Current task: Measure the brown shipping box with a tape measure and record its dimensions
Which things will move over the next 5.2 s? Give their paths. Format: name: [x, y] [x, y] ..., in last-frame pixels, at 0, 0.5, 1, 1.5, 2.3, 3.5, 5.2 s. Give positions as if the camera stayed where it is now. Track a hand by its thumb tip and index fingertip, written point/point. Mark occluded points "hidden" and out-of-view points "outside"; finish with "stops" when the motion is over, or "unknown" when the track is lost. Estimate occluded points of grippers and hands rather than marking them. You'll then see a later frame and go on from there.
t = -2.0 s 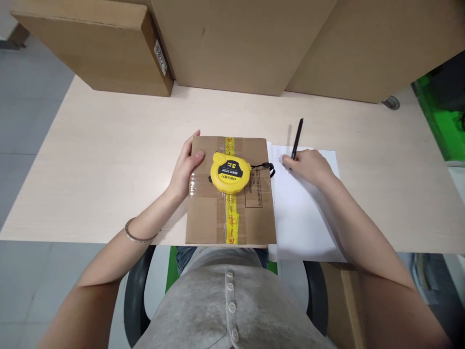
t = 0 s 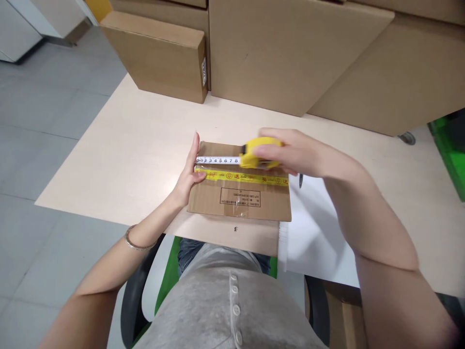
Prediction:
brown shipping box with yellow tape: [240, 182] [241, 181] [239, 179] [242, 185] [243, 176] [242, 199] [236, 190]
yellow tape measure: [262, 153] [314, 169] [314, 157] [229, 152] [355, 157] [291, 177] [304, 132]
left hand: [209, 174]/[198, 135] [208, 174]/[202, 136] [204, 173]/[197, 135] [209, 176]/[194, 133] [201, 184]/[197, 140] [195, 196]/[198, 142] [204, 215]/[189, 159]
right hand: [246, 152]/[267, 157] [306, 166]/[314, 170] [304, 154]/[316, 161] [218, 157]/[232, 154] [346, 159]/[325, 143] [272, 175]/[285, 181] [289, 131]/[290, 154]

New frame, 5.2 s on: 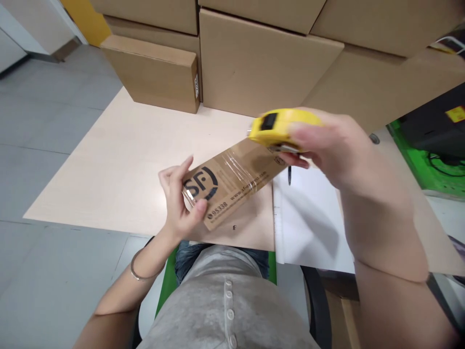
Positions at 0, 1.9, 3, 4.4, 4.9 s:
brown shipping box with yellow tape: [234, 181] [241, 185] [224, 188] [231, 197] [231, 197]
yellow tape measure: [285, 131] [284, 138] [234, 178] [238, 186] [238, 186]
black pen: [290, 174] [290, 174] [290, 174] [314, 166] [312, 167]
left hand: [206, 208]/[190, 159] [232, 156]/[224, 117] [192, 162]/[194, 149] unknown
right hand: [272, 128]/[276, 147] [282, 124]/[287, 136] [229, 193]/[217, 160] [285, 167]/[291, 173] [281, 169]/[290, 175]

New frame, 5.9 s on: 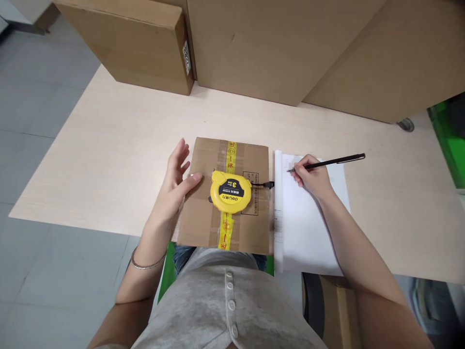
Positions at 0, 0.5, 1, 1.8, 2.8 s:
black pen: [327, 163] [329, 162] [330, 162] [330, 161] [298, 165]
left hand: [201, 176]/[184, 141] [202, 175]/[197, 145] [202, 174]/[199, 145] [201, 174]/[199, 146] [180, 212]/[184, 159]

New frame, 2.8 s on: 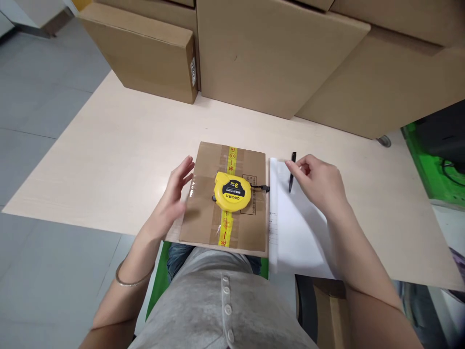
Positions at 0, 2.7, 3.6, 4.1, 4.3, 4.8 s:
brown shipping box with yellow tape: [227, 196] [228, 190] [231, 198] [241, 179] [242, 185] [242, 194]
yellow tape measure: [232, 192] [300, 163] [295, 169] [344, 163] [357, 154] [189, 150]
black pen: [292, 172] [290, 182] hidden hidden hidden hidden
left hand: [184, 209]/[188, 160] [194, 174]/[189, 140] [199, 180]/[199, 155] [202, 217]/[194, 194] [182, 205]/[194, 174] [200, 173]/[202, 151]
right hand: [285, 163]/[294, 174] [295, 152]/[303, 175] [302, 159]/[283, 165] [355, 164]/[322, 149] [375, 149]/[343, 137] [168, 168]/[191, 151]

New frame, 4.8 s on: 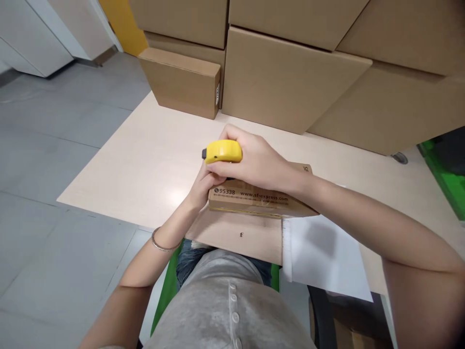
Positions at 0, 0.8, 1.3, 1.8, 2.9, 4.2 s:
brown shipping box with yellow tape: [260, 195] [263, 182] [261, 182] [263, 182] [263, 180] [264, 204]
yellow tape measure: [222, 152] [330, 166] [343, 173] [341, 168] [271, 136] [285, 151]
left hand: [225, 174]/[226, 156] [220, 154]/[229, 147] [222, 154]/[227, 154] [224, 156]/[226, 154] [223, 193]/[220, 151] [260, 175]/[255, 134]
right hand: [206, 165]/[224, 153] [305, 173]/[325, 166] [323, 177]/[340, 172] [324, 173]/[338, 167] [253, 151]/[273, 138] [266, 160]/[285, 153]

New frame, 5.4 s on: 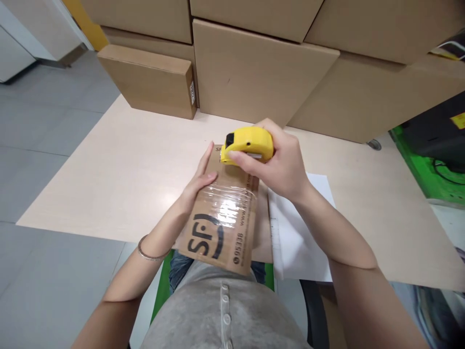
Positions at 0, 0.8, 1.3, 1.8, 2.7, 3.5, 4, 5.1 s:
yellow tape measure: [248, 145] [232, 191] stops
black pen: [283, 187] [283, 187] [288, 171] [301, 163] [300, 174] stops
left hand: [217, 171]/[217, 142] [207, 185]/[210, 169] [213, 184]/[216, 172] [214, 182]/[216, 170] [215, 182]/[214, 175] [212, 183]/[212, 172] stops
right hand: [226, 154]/[241, 145] [284, 176]/[281, 176] [282, 180]/[280, 191] [279, 169]/[280, 179] [265, 184]/[274, 184] [265, 183]/[275, 184] [266, 184]/[276, 184] [269, 184]/[279, 183]

